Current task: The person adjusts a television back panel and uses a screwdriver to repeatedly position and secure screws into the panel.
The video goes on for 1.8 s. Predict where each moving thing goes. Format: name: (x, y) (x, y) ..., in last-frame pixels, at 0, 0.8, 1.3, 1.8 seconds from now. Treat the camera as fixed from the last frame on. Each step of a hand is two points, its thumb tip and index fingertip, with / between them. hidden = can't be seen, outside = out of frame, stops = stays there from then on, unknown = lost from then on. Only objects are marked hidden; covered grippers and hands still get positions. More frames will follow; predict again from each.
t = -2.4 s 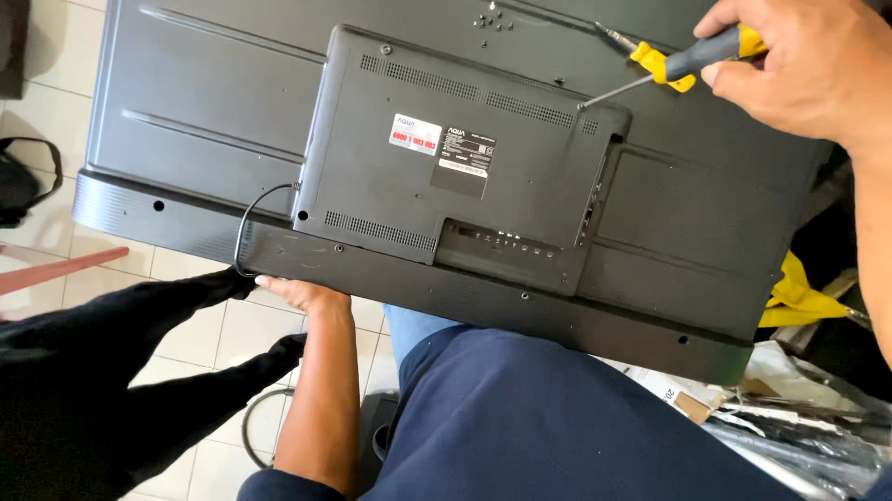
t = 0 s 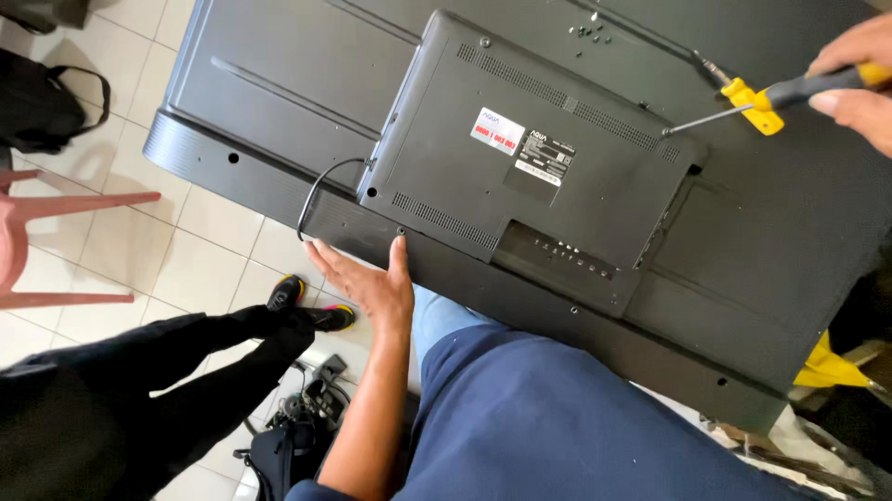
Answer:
yellow and gray long screwdriver: (787, 93) (827, 86) (833, 59) outside
left hand: (400, 237)/(317, 242) (638, 89)/(647, 89) (641, 25)/(638, 44) (504, 19)/(508, 10)
right hand: (818, 101)/(810, 83) (831, 107)/(854, 48) (839, 67)/(851, 32) outside

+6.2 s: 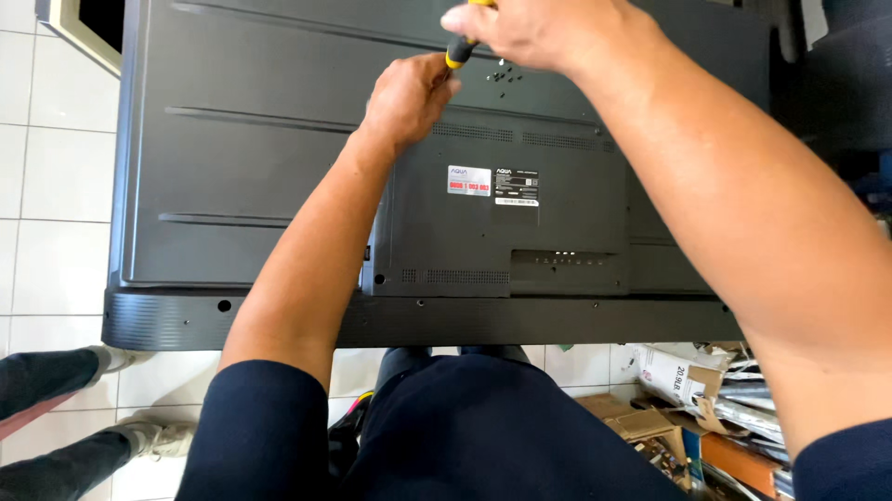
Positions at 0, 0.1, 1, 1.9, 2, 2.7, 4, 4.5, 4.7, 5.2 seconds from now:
yellow and gray long screwdriver: (460, 49) (467, 53) (454, 33) hidden hidden (657, 319) stops
large black television: (516, 142) (516, 142) (516, 142) (516, 142) (516, 142) (514, 219) (510, 219) (516, 217) (512, 213) (515, 189)
left hand: (449, 82)/(439, 86) (458, 82)/(447, 82) (441, 72)/(434, 81) (341, 240)/(329, 228) (340, 253)/(323, 240) (359, 275)/(343, 264) (360, 272)/(345, 261) (363, 274)/(350, 264) (359, 275)/(349, 267) (358, 274)/(344, 261)
right hand: (487, 28)/(494, 34) (451, 17)/(498, 25) (467, 21)/outside unknown

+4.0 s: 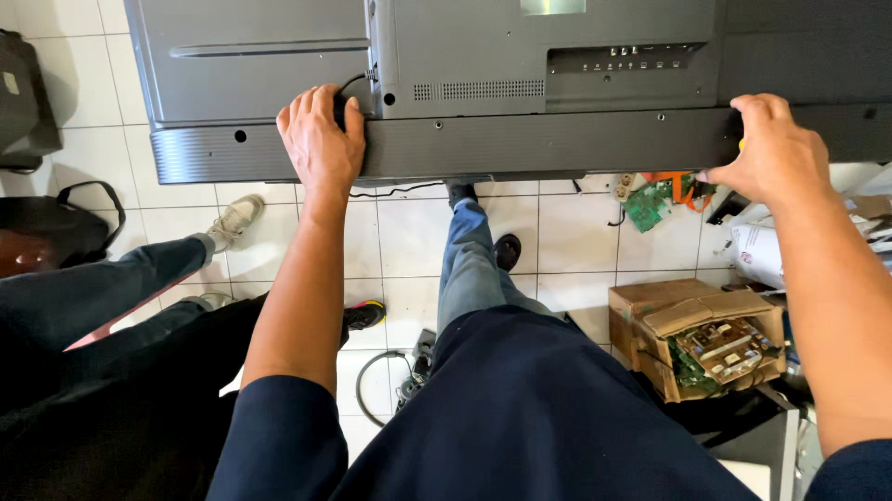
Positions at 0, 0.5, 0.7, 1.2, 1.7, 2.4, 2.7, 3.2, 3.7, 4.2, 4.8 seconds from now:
yellow and gray long screwdriver: (736, 136) (735, 137) (732, 136) (733, 135) (734, 135) (740, 141) (726, 124) (748, 124) outside outside outside
large black television: (537, 31) (543, 25) (539, 20) outside outside outside outside outside outside stops
left hand: (352, 101)/(337, 92) (353, 102)/(341, 93) (350, 103)/(339, 97) (350, 103)/(336, 93) (350, 103)/(338, 97) (351, 98)/(339, 87) (353, 99)/(340, 88) (354, 81)/(339, 78) outside outside outside
right hand: (703, 180)/(741, 102) (701, 182)/(741, 105) (703, 181)/(735, 105) (699, 182)/(735, 107) (707, 180)/(734, 106) (703, 180)/(740, 100) (708, 175)/(732, 107) (731, 153)/(750, 81) outside outside outside

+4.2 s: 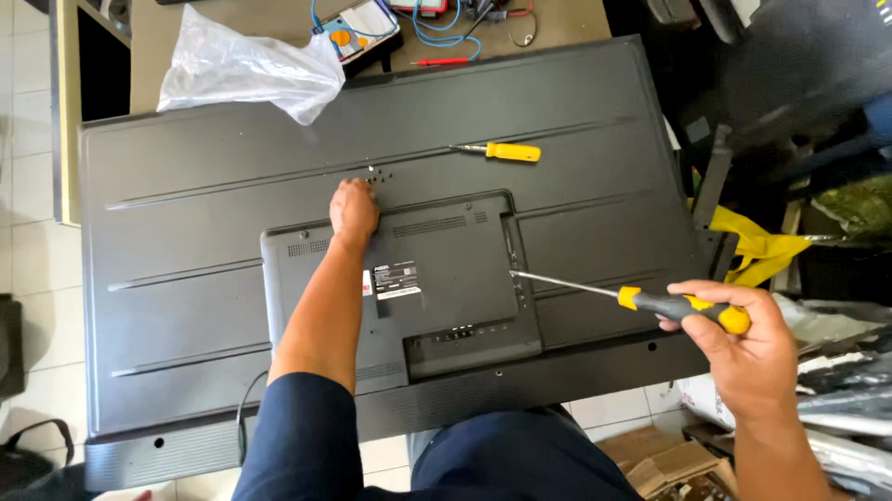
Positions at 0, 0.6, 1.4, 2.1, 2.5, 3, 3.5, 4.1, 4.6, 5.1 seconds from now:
yellow and gray long screwdriver: (648, 301) (655, 298) (611, 428) (485, 395) (474, 386) (463, 381) (468, 394) (471, 391) (468, 396) (473, 391)
small screw: hidden (522, 326) (471, 405) hidden hidden hidden hidden hidden hidden hidden
left hand: (372, 192)/(369, 191) (481, 313)/(479, 313) (471, 404)/(470, 407) (460, 361)/(455, 350) (458, 362)/(457, 352) (465, 372)/(458, 381) (473, 365)/(454, 379) (474, 366)/(463, 368) (470, 359)/(462, 367) (463, 362)/(454, 352)
right hand: (691, 321)/(706, 299) (704, 289)/(715, 267) (652, 413)/(673, 385) (481, 408)/(470, 392) (481, 389)/(467, 387) (469, 405)/(452, 372) (464, 419)/(468, 376) (468, 408)/(471, 379) (485, 398)/(455, 390) (482, 402)/(464, 375)

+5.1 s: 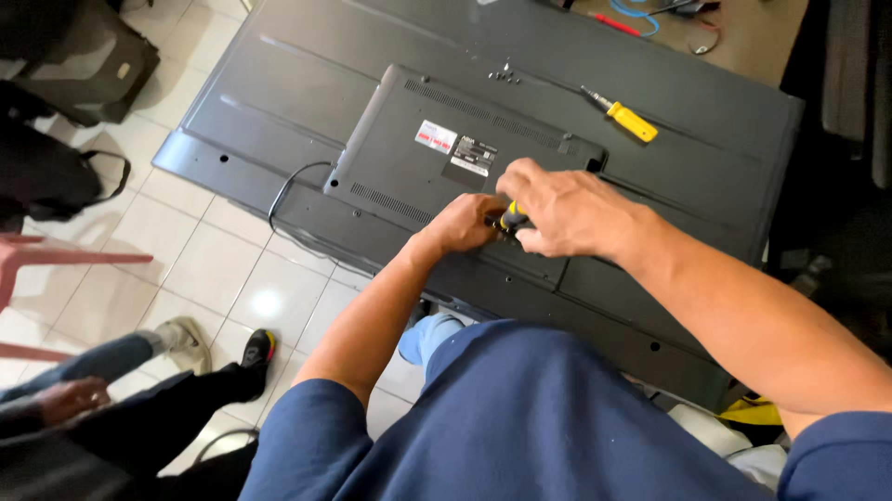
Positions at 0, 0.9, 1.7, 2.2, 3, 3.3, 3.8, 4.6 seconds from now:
yellow and gray long screwdriver: (511, 217) (495, 189) (498, 202) (544, 205) (770, 143) (740, 164) (645, 169) (636, 167)
small screw: hidden hidden hidden hidden (603, 180) (600, 201) hidden hidden
left hand: (499, 233)/(496, 223) (499, 85)/(499, 85) (499, 76)/(503, 77) (516, 75)/(517, 71) (593, 187)/(600, 168) (599, 205)/(605, 190) (587, 206)/(585, 204) (610, 201)/(592, 198)
right hand: (513, 230)/(512, 200) (496, 212)/(497, 192) (500, 227)/(501, 205) (557, 220)/(583, 193) (827, 116)/(861, 103) (754, 148)/(803, 124) (639, 179)/(649, 153) (625, 178)/(641, 156)

